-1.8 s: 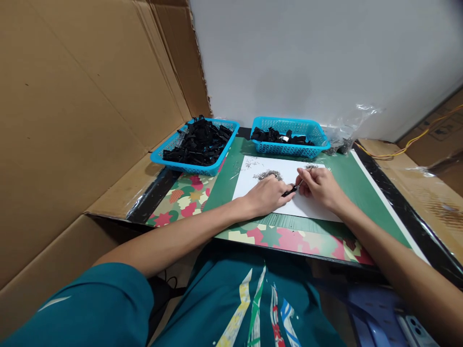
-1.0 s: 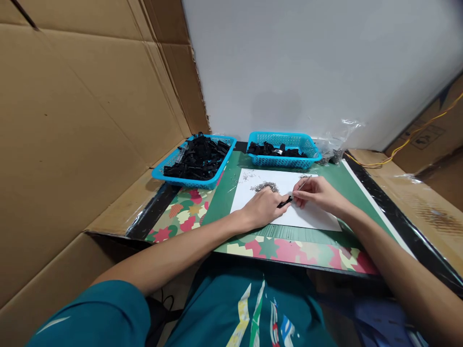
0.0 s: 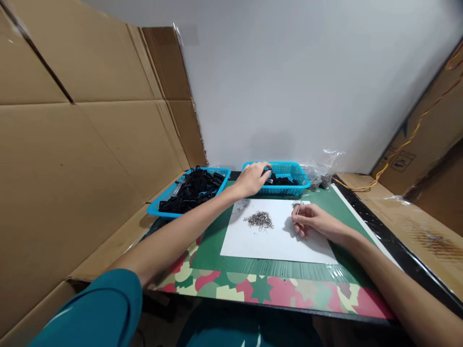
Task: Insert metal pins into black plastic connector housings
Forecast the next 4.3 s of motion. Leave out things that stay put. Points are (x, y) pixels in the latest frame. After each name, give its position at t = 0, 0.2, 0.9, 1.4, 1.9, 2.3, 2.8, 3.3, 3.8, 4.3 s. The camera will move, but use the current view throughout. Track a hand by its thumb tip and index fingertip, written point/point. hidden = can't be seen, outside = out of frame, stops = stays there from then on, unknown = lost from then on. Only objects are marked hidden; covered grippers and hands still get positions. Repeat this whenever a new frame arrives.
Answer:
black plastic connector housing: hidden hidden hidden hidden (231, 168) (265, 197) (268, 213) (279, 216) (276, 228) (273, 227)
thin metal insertion tool: (298, 210) (296, 211) (297, 209) (310, 207) (315, 216) (311, 212) (314, 213) (308, 213) (293, 213) (292, 213)
left hand: (270, 172)/(272, 170) (271, 165)/(267, 171) (218, 179)/(212, 181) (205, 175)/(198, 175) (230, 165)/(231, 166) (272, 202)/(272, 196) (275, 203)/(272, 205) (285, 221)/(286, 210) (290, 220)/(291, 219) (287, 216)/(284, 219)
right hand: (290, 217)/(294, 221) (289, 220)/(293, 222) (290, 210)/(291, 216) (306, 194)/(317, 209) (310, 209)/(314, 212) (306, 215)/(308, 216) (310, 217)/(313, 218) (303, 218)/(309, 220) (287, 214)/(289, 216) (284, 216)/(286, 217)

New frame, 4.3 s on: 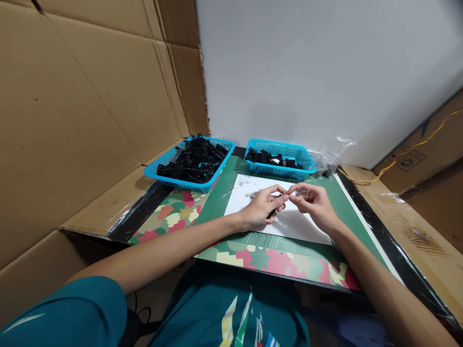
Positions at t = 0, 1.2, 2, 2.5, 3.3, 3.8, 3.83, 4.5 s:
black plastic connector housing: (276, 204) (286, 193) (287, 204) (286, 206) (285, 208) stops
thin metal insertion tool: (297, 194) (303, 189) (299, 199) (298, 202) (299, 203) (299, 203) (299, 203) (301, 195)
left hand: (294, 196)/(287, 199) (290, 202)/(300, 194) (290, 206)/(280, 219) (290, 209)/(280, 222) (291, 212)/(288, 218) (291, 213)/(287, 218) (291, 213)/(286, 219) (291, 216)/(291, 215)
right hand: (290, 195)/(289, 197) (294, 188)/(295, 192) (295, 203)/(299, 204) (294, 204)/(298, 206) (293, 204)/(297, 210) (291, 203)/(296, 211) (291, 201)/(296, 210) (297, 188)/(302, 200)

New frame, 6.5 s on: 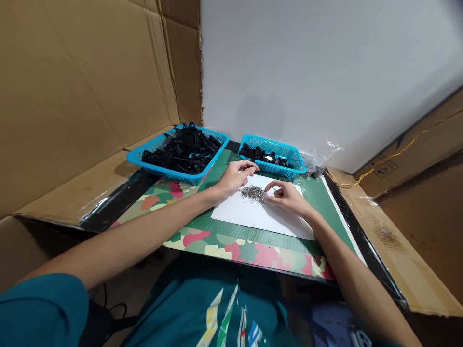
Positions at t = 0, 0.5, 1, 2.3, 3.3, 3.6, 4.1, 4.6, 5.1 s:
black plastic connector housing: (246, 169) (249, 176) (255, 177) (257, 183) (274, 178) (273, 177) (273, 180) stops
left hand: (255, 169)/(258, 171) (258, 176)/(262, 178) (264, 181)/(265, 182) (276, 188)/(267, 189) (272, 188)/(278, 173) (270, 187)/(276, 172) (269, 189)/(276, 177) (271, 190)/(279, 184) (274, 191)/(280, 186)
right hand: (263, 199)/(265, 196) (261, 206)/(259, 208) (266, 199)/(266, 202) (272, 186)/(271, 192) (276, 193)/(270, 197) (275, 192)/(270, 194) (282, 191)/(273, 192) (278, 192)/(273, 195) (276, 192)/(272, 192)

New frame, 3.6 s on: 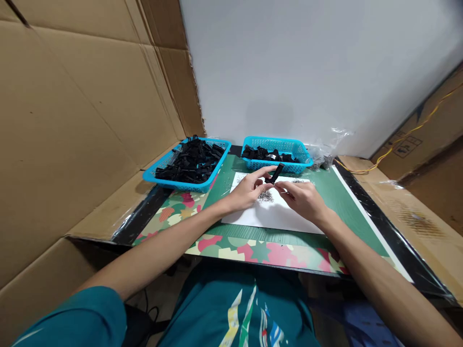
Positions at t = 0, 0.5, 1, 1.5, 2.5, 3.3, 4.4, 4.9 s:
black plastic connector housing: (276, 173) (277, 177) (277, 178) (278, 178) (276, 178) (278, 177) (281, 182) (280, 192)
left hand: (274, 184)/(279, 168) (274, 186)/(280, 173) (275, 187)/(283, 180) (278, 187)/(284, 182) (276, 188)/(278, 180) (276, 187)/(278, 179) (276, 185)/(280, 191) (278, 199)/(276, 186)

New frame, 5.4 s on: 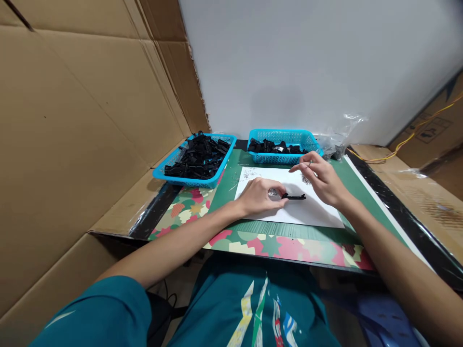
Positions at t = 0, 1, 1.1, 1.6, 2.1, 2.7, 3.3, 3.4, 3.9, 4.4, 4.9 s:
black plastic connector housing: (294, 197) (292, 196) (291, 195) (290, 196) (290, 196) (280, 155) (270, 140) (266, 143) hidden hidden hidden
thin metal insertion tool: (308, 167) (299, 177) (299, 178) (298, 179) (298, 180) (315, 154) (303, 166) (303, 167) (299, 171) (319, 159) (326, 172)
left hand: (285, 200)/(285, 197) (285, 200)/(285, 196) (285, 200)/(286, 197) (286, 200)/(284, 198) (287, 200)/(286, 199) (273, 158)/(270, 157) (270, 143)/(271, 140) (268, 143)/(269, 142) (203, 148)/(210, 146) (216, 145)/(214, 144) (207, 123)/(209, 120)
right hand: (300, 163)/(292, 175) (288, 190)/(290, 193) (288, 191)/(290, 194) (287, 193)/(290, 194) (288, 194)/(290, 195) (306, 160)/(307, 165) (297, 169)/(296, 177) (298, 170)/(297, 177) (294, 175)/(294, 183) (307, 167)/(308, 171) (318, 177)/(322, 179)

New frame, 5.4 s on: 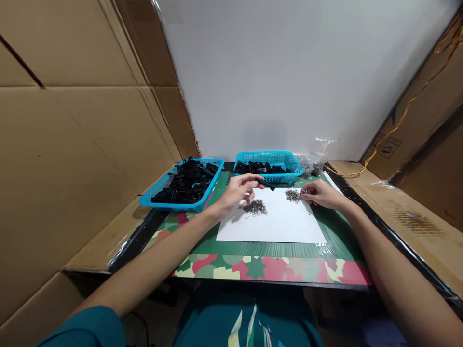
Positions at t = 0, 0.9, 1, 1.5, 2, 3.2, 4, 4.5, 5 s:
black plastic connector housing: (265, 184) (281, 204) (282, 208) (280, 208) (281, 210) (281, 212) (263, 210) (261, 196) (265, 201)
thin metal insertion tool: (304, 194) (304, 193) (303, 193) (303, 192) (303, 186) (299, 184) (291, 201) (290, 195) (277, 203)
left hand: (258, 182)/(264, 179) (278, 210)/(283, 205) (278, 210)/(283, 205) (280, 210)/(281, 205) (279, 208)/(281, 206) (279, 205)/(281, 204) (273, 197)/(273, 202) (276, 205)/(276, 198) (279, 207)/(275, 209)
right hand: (298, 196)/(306, 201) (296, 195)/(306, 199) (297, 195)/(303, 197) (297, 191)/(304, 197) (301, 188)/(304, 193) (296, 187)/(302, 192) (292, 201)/(295, 204) (288, 197)/(293, 202) (273, 205)/(280, 210)

